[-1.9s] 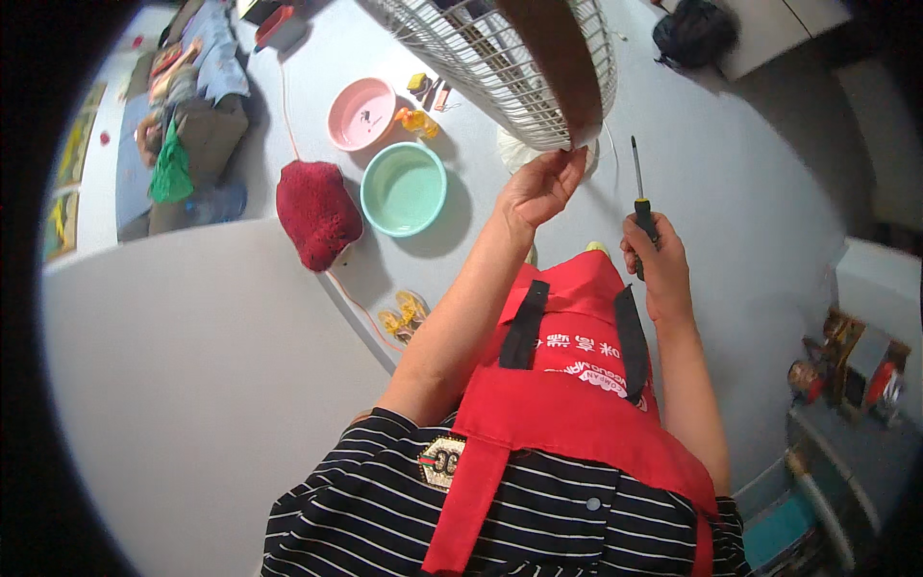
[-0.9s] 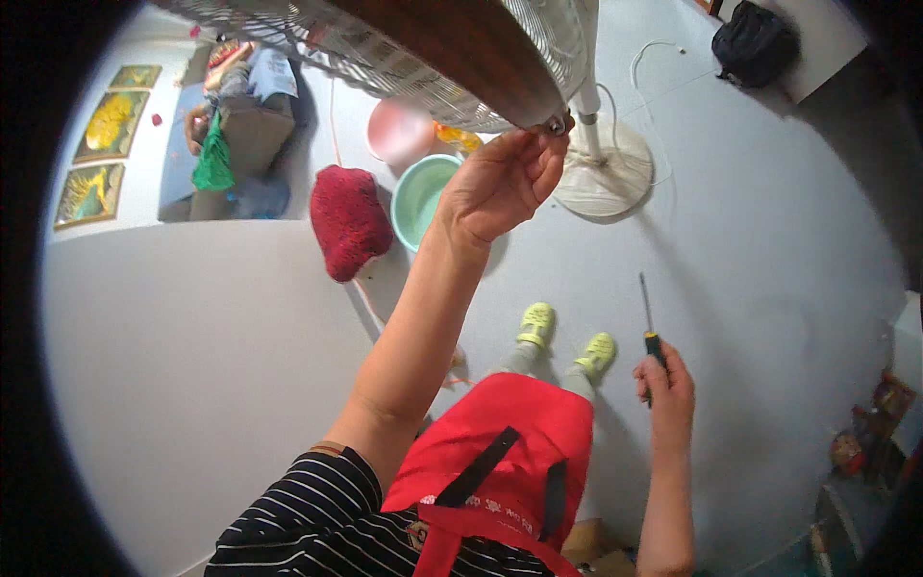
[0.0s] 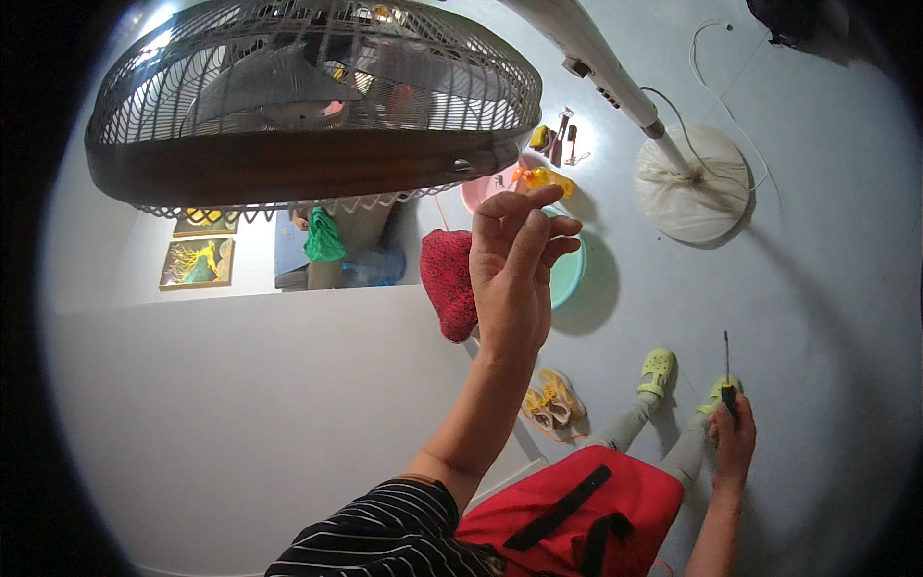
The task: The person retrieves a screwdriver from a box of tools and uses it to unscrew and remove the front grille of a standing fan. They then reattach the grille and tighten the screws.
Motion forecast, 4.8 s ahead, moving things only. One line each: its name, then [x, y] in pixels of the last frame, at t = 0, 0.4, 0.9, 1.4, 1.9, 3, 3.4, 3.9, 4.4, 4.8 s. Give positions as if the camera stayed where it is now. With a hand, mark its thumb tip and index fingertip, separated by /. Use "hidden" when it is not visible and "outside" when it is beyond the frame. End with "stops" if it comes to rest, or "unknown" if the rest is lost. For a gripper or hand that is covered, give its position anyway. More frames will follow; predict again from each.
dark green and yellow screwdriver: [727, 388] [711, 432] [600, 543] [264, 547] [255, 443] [208, 347] [162, 302] [115, 299] [119, 270] [156, 229]
white standing fan with brown rim: [317, 115] [300, 106] [364, 60] [400, 172] [369, 208] [360, 159] [370, 163] [378, 170] [370, 155] [386, 156]
left hand: [523, 214]/[530, 195] [486, 209]/[514, 179] [523, 170]/[550, 135] [512, 208]/[546, 166] [472, 223]/[492, 191] [481, 196]/[511, 160] [491, 189]/[526, 151] [490, 179]/[515, 152] [495, 169]/[521, 135] [511, 173]/[528, 142]
right hand: [723, 408]/[726, 394] [703, 471]/[725, 424] outside outside [277, 552]/[197, 470] [160, 381]/[159, 307] [122, 308]/[102, 249] [98, 312]/[80, 241] unknown

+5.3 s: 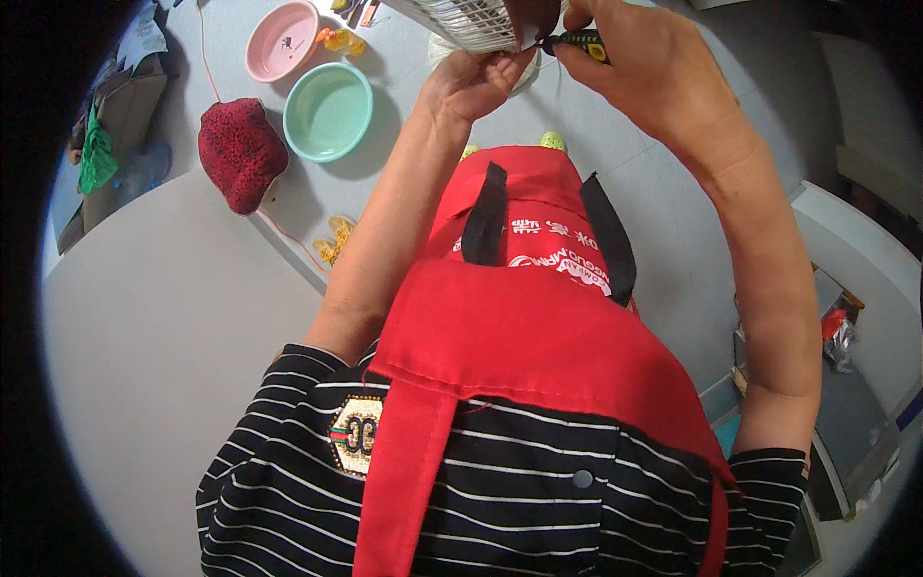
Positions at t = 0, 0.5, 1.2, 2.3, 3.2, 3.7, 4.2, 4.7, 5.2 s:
dark green and yellow screwdriver: [562, 42] [558, 47] [558, 44] [562, 54] [573, 56] outside hidden outside outside
white standing fan with brown rim: [490, 19] [475, 13] [479, 7] [442, 6] outside outside outside outside outside
left hand: [486, 33]/[502, 29] [486, 28]/[509, 21] [492, 25]/[511, 18] [491, 28]/[511, 24] [485, 41]/[508, 40] [445, 34]/[479, 21] [397, 18]/outside outside outside
right hand: [574, 42]/[594, 21] [581, 54]/[585, 31] [584, 55]/[579, 29] [593, 72]/[579, 40] [611, 72]/[605, 52] outside unknown

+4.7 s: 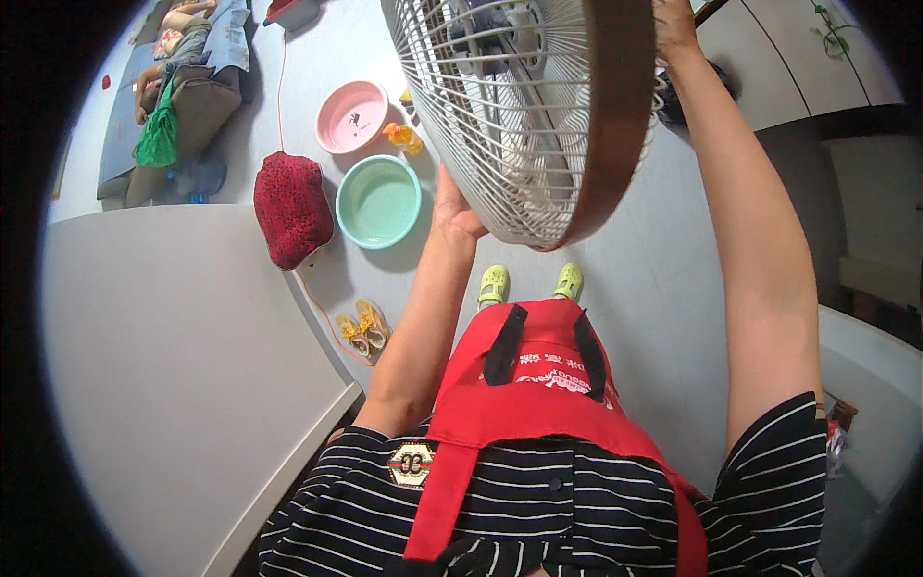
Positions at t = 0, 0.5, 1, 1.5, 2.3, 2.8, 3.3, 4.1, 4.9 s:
dark green and yellow screwdriver: [614, 72] [623, 168] [623, 256] [574, 281] [567, 280] [559, 281] [552, 273] [551, 252] [542, 257]
white standing fan with brown rim: [534, 94] [527, 120] [523, 131] [530, 139] [517, 157] [514, 156] [519, 158] [529, 163] [507, 169]
left hand: [454, 136]/[491, 129] [456, 140]/[500, 127] [448, 154]/[514, 153] [451, 157]/[515, 159] [493, 225]/[509, 223] [491, 221]/[509, 216] [493, 223]/[507, 218] [503, 225]/[521, 219] [493, 228]/[510, 222]
right hand: outside outside [635, 290]/[645, 268] [593, 311]/[601, 291] [592, 310]/[596, 290] [584, 309]/[590, 290] [574, 300]/[579, 281] [564, 250]/[585, 244] [557, 267]/[567, 239]

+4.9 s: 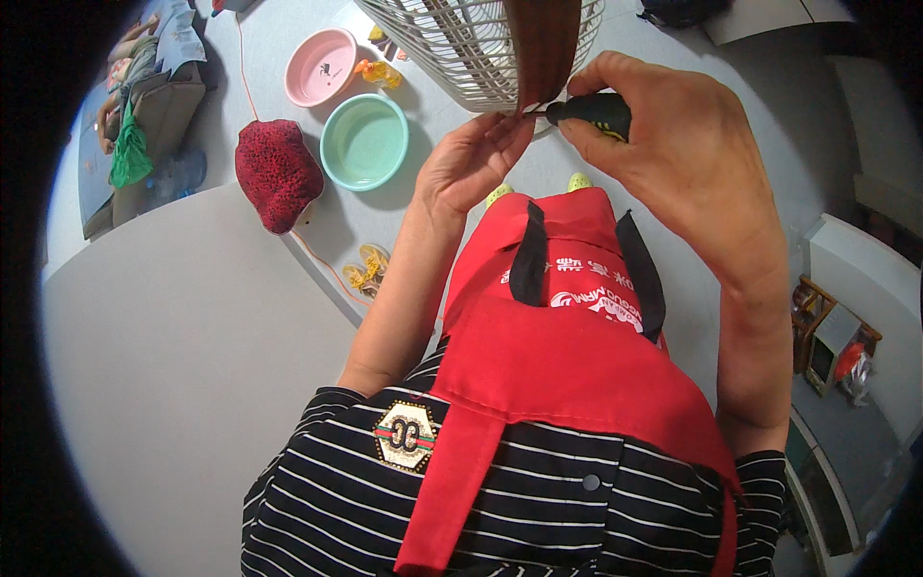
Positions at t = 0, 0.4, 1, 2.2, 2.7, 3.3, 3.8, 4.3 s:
dark green and yellow screwdriver: [565, 111] [565, 110] [562, 109] [563, 117] [568, 117] [579, 109] [582, 116] [593, 118]
left hand: [491, 111]/[512, 102] [488, 111]/[508, 103] [486, 110]/[508, 100] [493, 111]/[512, 105] [504, 107]/[525, 102] [515, 102]/[534, 93] [521, 102]/[539, 96] [509, 98]/[532, 91]
right hand: [590, 121]/[598, 86] [595, 121]/[608, 86] [615, 137]/[602, 100] [592, 131]/[596, 102] [594, 122]/[601, 96] [613, 117]/[601, 90] [615, 127]/[605, 104] [616, 132]/[635, 112]

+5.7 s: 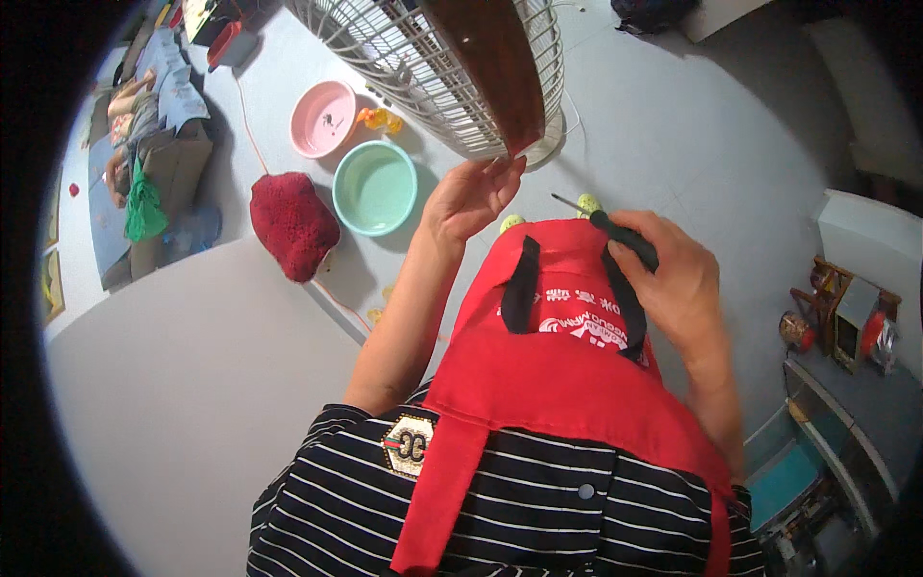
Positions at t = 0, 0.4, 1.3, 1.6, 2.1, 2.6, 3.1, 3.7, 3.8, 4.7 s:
dark green and yellow screwdriver: [600, 219] [617, 223] hidden hidden [748, 422] [638, 347] [651, 329] [732, 385] [734, 396] [705, 393]
white standing fan with brown rim: [454, 65] [357, 15] stops
left hand: [491, 154]/[510, 144] [484, 157]/[501, 152] [626, 196]/[621, 209] [669, 245]/[660, 248] [744, 434]/[742, 429] [644, 345]/[645, 347] [666, 327]/[659, 326] [724, 395]/[722, 391] [727, 403]/[725, 400] [697, 397]/[695, 393]
right hand: [623, 246]/[625, 220] [638, 254]/[648, 230] [709, 453]/[710, 448] [663, 508]/[664, 506] outside [616, 547]/[619, 546] [690, 491]/[691, 487] outside outside outside

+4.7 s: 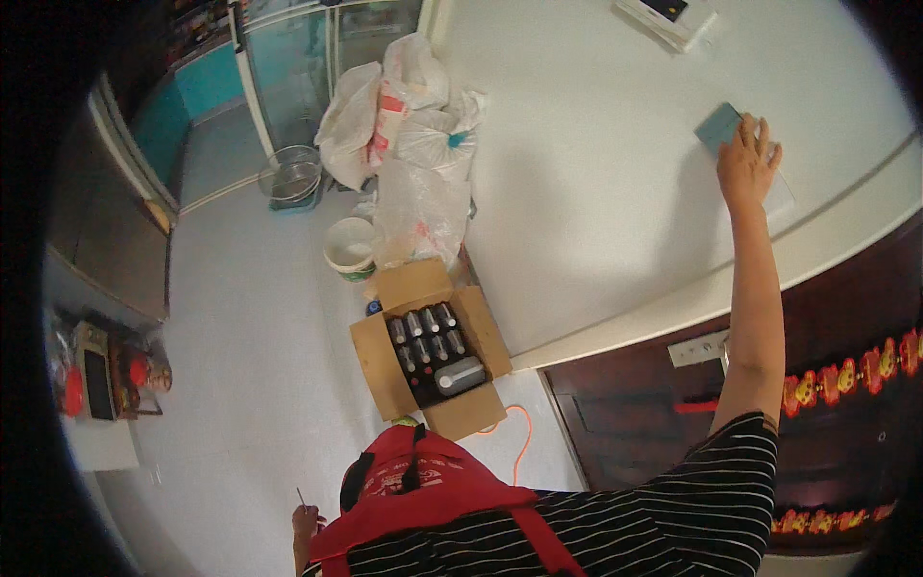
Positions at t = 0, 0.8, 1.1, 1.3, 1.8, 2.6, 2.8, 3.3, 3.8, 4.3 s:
dark green and yellow screwdriver: [306, 509] [312, 557] outside outside outside hidden hidden hidden hidden hidden
left hand: [315, 508]/[318, 513] [293, 570]/[295, 553] outside outside outside outside stops
right hand: [732, 147]/[742, 121] [334, 535]/[341, 537] outside outside outside unknown

